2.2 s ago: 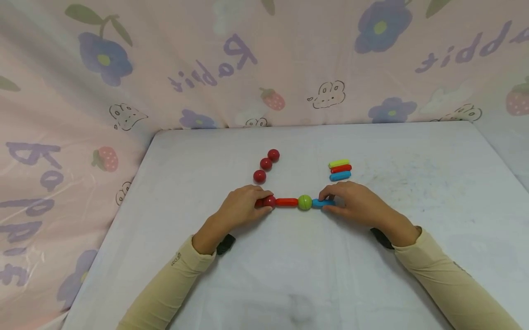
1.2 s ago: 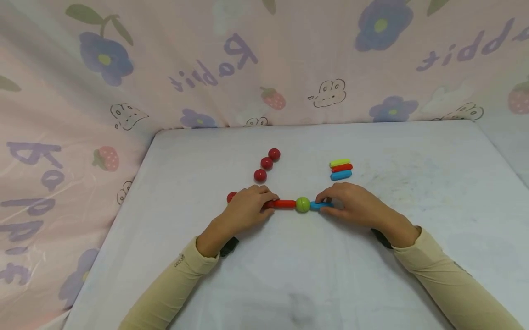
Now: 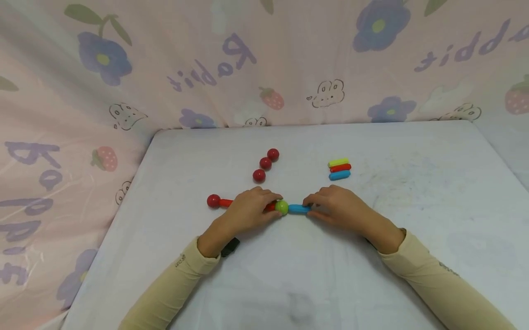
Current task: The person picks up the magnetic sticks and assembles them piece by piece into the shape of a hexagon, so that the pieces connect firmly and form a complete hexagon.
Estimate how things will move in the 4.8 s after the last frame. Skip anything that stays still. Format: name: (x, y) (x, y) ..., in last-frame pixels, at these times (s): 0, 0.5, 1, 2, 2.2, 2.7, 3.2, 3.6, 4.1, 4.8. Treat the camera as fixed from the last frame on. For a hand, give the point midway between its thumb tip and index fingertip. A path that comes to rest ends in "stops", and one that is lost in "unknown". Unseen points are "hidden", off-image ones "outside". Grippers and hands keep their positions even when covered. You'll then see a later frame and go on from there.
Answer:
red magnetic ball: (273, 155) (273, 155) (273, 155) (272, 155) (273, 156) (276, 157) (285, 160) (292, 165) (293, 166) (289, 172)
right hand: (311, 212) (307, 208) (295, 185) (276, 157) (276, 159) (277, 157) (285, 162) (295, 167) (296, 169) (289, 174)

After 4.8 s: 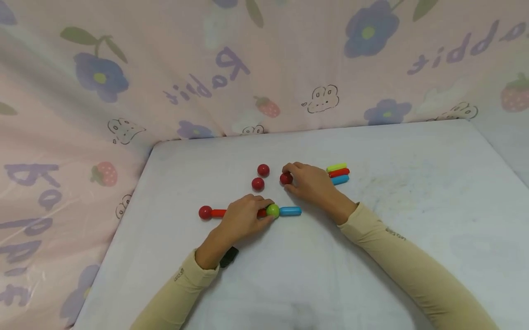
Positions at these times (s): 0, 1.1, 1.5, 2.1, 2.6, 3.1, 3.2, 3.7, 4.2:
red magnetic ball: (286, 179) (285, 181) (293, 183) (300, 183) (302, 192) (304, 197) (303, 199) (304, 203) (305, 207)
right hand: (287, 181) (285, 182) (294, 184) (303, 184) (305, 194) (307, 199) (307, 200) (309, 204) (308, 209)

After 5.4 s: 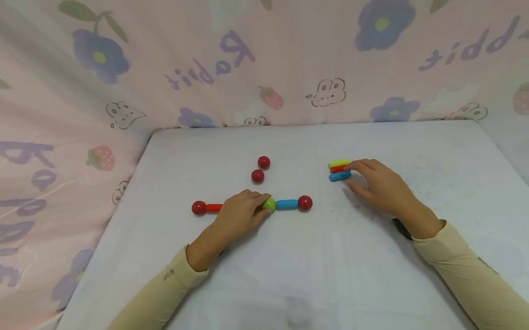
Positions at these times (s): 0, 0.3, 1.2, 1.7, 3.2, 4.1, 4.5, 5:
blue magnetic stick: (340, 176) (340, 176) (345, 184) (342, 189) (323, 203) stops
right hand: (350, 178) (348, 182) (350, 187) (348, 191) (328, 207) (325, 207) (327, 194) (313, 181)

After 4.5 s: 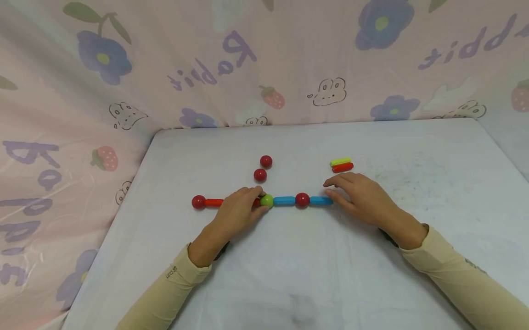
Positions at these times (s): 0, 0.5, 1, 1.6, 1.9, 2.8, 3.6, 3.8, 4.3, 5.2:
red magnetic ball: (266, 161) (266, 161) (266, 161) (266, 161) (266, 162) (267, 167) (274, 167) (283, 168) (302, 169) (329, 179)
red magnetic ball: (260, 175) (260, 175) (260, 175) (260, 175) (260, 175) (254, 183) (289, 186) stops
right hand: (330, 192) (315, 180) (296, 175) (278, 165) (269, 164) (267, 171) (276, 170) (285, 170) (303, 172) (331, 182)

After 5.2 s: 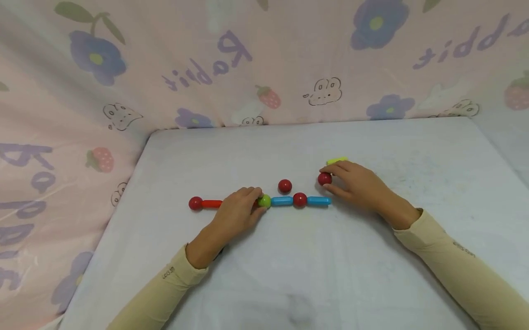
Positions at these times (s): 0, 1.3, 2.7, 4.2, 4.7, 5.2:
chain of magnetic sticks and balls: (264, 202) (265, 201) (262, 204) (248, 208) stops
red magnetic ball: (300, 200) (300, 200) (296, 202) (280, 208) stops
blue magnetic stick: (319, 201) (319, 201) (317, 202) (300, 205) stops
red magnetic ball: (325, 179) (338, 199) (335, 201) (317, 205) stops
left hand: (266, 207) (266, 206) (272, 207) (282, 210) (283, 210) (282, 205)
right hand: (327, 181) (340, 203) (338, 204) (343, 178) (344, 173) (345, 180)

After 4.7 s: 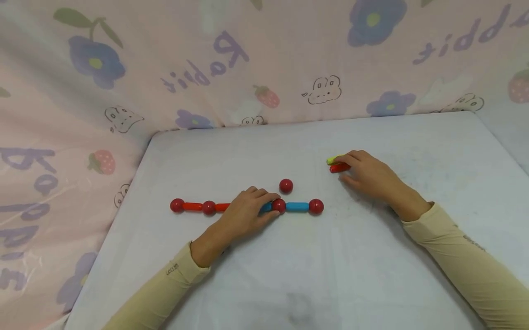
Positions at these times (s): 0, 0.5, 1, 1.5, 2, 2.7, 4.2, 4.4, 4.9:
red magnetic stick: (340, 168) (342, 174) (344, 179) (340, 195) (336, 200) (334, 203) (330, 204) hidden hidden
right hand: (343, 172) (345, 178) (346, 183) (341, 198) (336, 203) (335, 206) (304, 187) (295, 189) (291, 187)

